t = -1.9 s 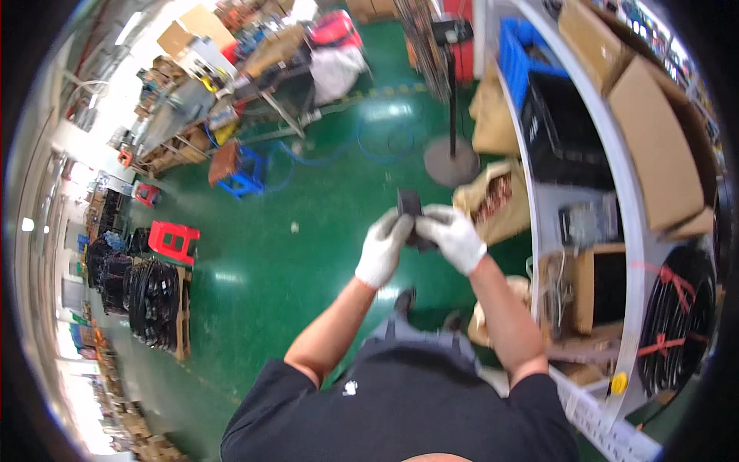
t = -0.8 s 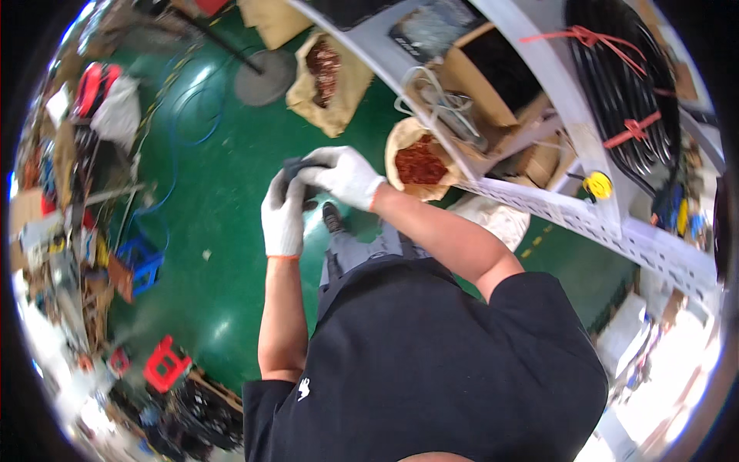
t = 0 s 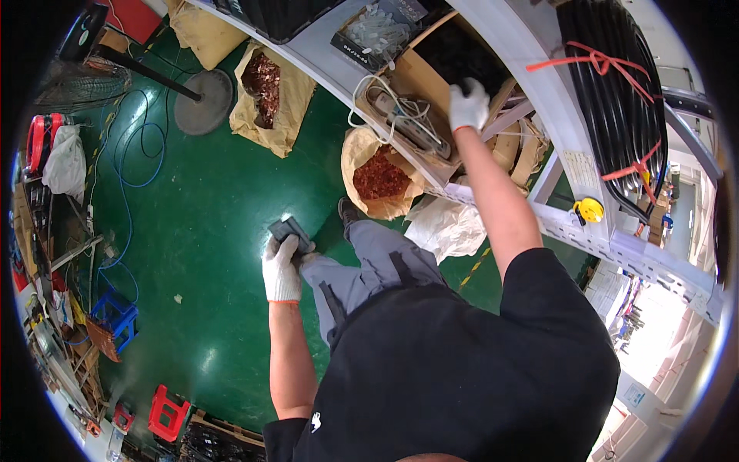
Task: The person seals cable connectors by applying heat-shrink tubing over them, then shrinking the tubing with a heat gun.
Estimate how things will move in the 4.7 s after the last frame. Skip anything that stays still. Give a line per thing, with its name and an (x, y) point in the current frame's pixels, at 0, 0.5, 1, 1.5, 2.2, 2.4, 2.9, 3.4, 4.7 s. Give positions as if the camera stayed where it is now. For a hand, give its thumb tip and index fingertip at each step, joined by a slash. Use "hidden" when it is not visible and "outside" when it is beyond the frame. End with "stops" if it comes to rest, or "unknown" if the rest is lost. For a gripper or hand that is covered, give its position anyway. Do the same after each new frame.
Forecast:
small stack of black heat-shrink sleeves: (290, 234) (292, 258) (296, 236) (290, 216) (280, 226) (275, 219) (288, 213) (270, 214) (319, 210)
fanned handful of black heat-shrink sleeves: hidden hidden hidden (406, 101) (333, 197) (339, 191) (342, 195) (340, 196) (343, 189)
left hand: (291, 237)/(292, 228) (292, 256)/(293, 253) (299, 238)/(300, 232) (293, 217)/(294, 208) (284, 233)/(288, 213) (280, 226)/(285, 209) (301, 225)/(304, 208) (275, 227)/(277, 209) (316, 226)/(311, 211)
right hand: (453, 86)/(469, 79) (467, 82)/(479, 65) (477, 71)/(486, 66) (407, 103)/(400, 95) (339, 208)/(318, 193) (346, 201)/(323, 183) (346, 201)/(323, 187) (349, 204)/(324, 191) (337, 205)/(310, 178)

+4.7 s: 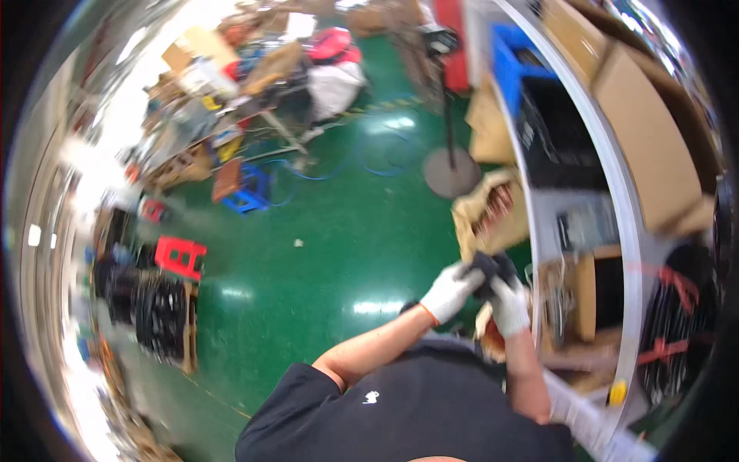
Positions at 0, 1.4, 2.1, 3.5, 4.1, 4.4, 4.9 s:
cardboard box of black heat-shrink sleeves: (603, 292) (612, 286) (630, 298) (305, 164) (310, 120) (330, 75) (361, 39)
left hand: (473, 277)/(477, 269) (468, 306)/(465, 306) (457, 298)/(457, 301) (280, 204)/(282, 208) (285, 155)/(286, 158) (298, 97)/(301, 100) (334, 54)/(334, 58)
right hand: (493, 276)/(492, 253) (611, 315)/(612, 331) (626, 338)/(624, 343) (342, 162)/(347, 162) (337, 113)/(343, 115) (349, 77)/(357, 80) (376, 41)/(382, 44)

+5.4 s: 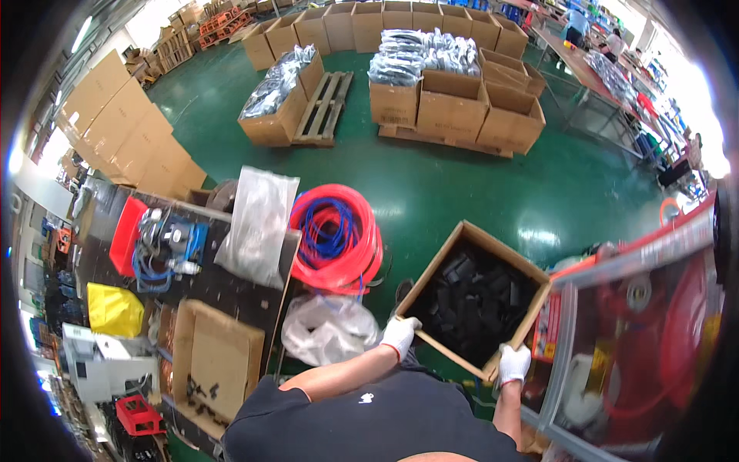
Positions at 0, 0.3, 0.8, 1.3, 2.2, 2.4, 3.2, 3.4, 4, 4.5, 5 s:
cardboard box of black heat-shrink sleeves: (473, 300) (487, 208) (408, 116) (350, 84) (231, 84) (216, 81) (208, 71) (211, 65) (215, 79) (217, 83) (222, 91)
left hand: (419, 313)/(415, 316) (430, 227)/(426, 235) (373, 152)/(372, 154) (345, 117)/(344, 121) (222, 105)/(220, 111) (205, 102)/(204, 106) (191, 91)/(192, 94) (193, 85)/(194, 87) (202, 86)/(205, 88) (211, 84)/(212, 85) (214, 89)/(216, 90)
right hand: (503, 343)/(507, 344) (521, 256)/(524, 258) (448, 126)/(451, 129) (385, 72)/(385, 75) (253, 70)/(255, 72) (235, 68)/(237, 71) (215, 65)/(220, 66) (215, 62)/(219, 65) (208, 80)/(210, 84) (203, 90)/(205, 93) (202, 101)/(203, 106)

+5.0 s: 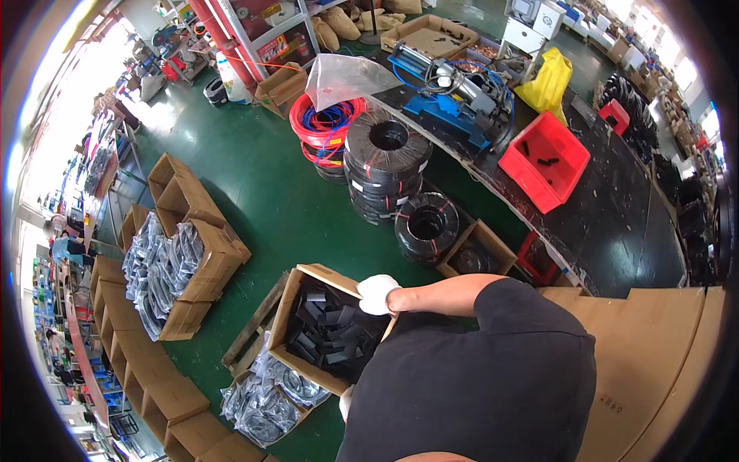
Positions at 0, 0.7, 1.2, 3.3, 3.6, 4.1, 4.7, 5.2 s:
cardboard box of black heat-shrink sleeves: (331, 329) (337, 328) (347, 347) hidden hidden hidden hidden hidden
left hand: (357, 392)/(358, 393) (360, 390)/(361, 391) (370, 402)/(375, 403) (218, 299)/(220, 307) (207, 175)/(209, 176) (215, 115)/(227, 115) (246, 63)/(258, 64) (292, 37)/(302, 40)
right hand: (364, 302)/(368, 298) (368, 298)/(371, 295) (372, 313)/(377, 310) (308, 184)/(312, 187) (295, 148)/(298, 152) (287, 126)/(290, 132) (298, 95)/(298, 100) (331, 81)/(328, 84)

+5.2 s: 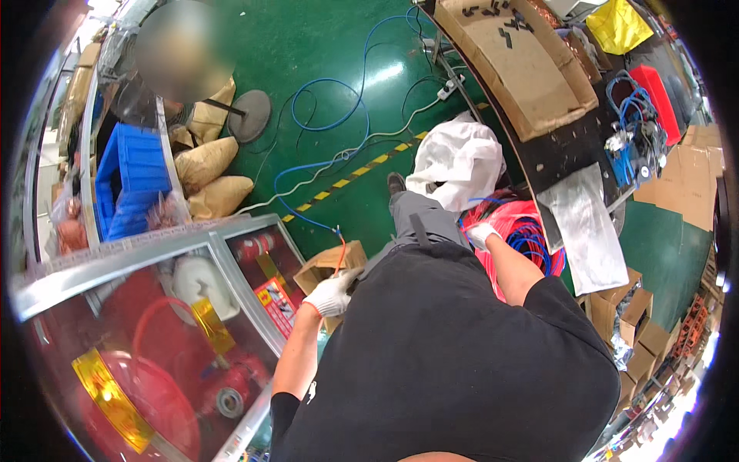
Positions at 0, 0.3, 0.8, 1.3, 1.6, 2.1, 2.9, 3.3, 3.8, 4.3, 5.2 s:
dark gray corded heat gun: hidden outside outside outside outside outside (386, 20) (325, 92) (317, 116) (336, 106) (352, 105)
left hand: (363, 296)/(361, 269) (336, 220)/(339, 186) outside outside outside outside (354, 17)/(373, 16) (323, 71)/(336, 74) (374, 80)/(380, 83) (484, 70)/(480, 65) (463, 77)/(467, 77)
right hand: (465, 228)/(462, 233) (422, 124)/(420, 126) (461, 162)/(455, 168) (375, 106)/(373, 107) (353, 82)/(350, 84) (311, 56)/(313, 61) (319, 27)/(328, 31) (333, 77)/(339, 78) (321, 107)/(325, 110) (337, 84)/(338, 96) (356, 89)/(354, 96)

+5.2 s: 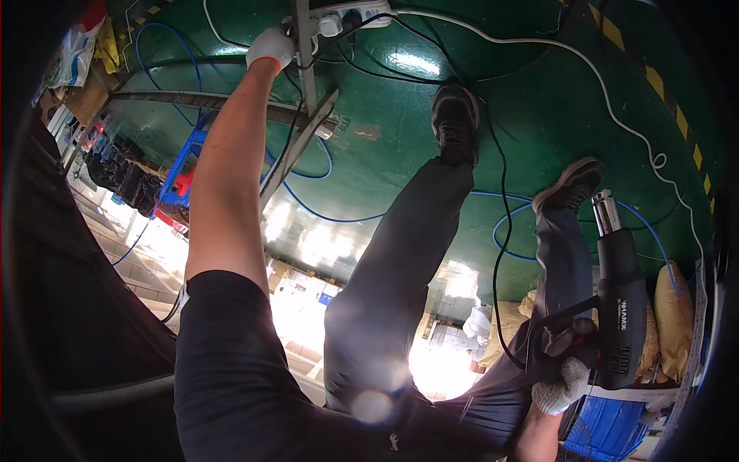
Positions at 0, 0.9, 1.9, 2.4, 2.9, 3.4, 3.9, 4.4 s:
dark gray corded heat gun: (608, 314) (617, 346) hidden hidden hidden hidden hidden hidden
left hand: (293, 35)/(288, 31) (254, 72)/(262, 95) unknown
right hand: (568, 366)/(584, 319) (578, 374)/(588, 340) unknown

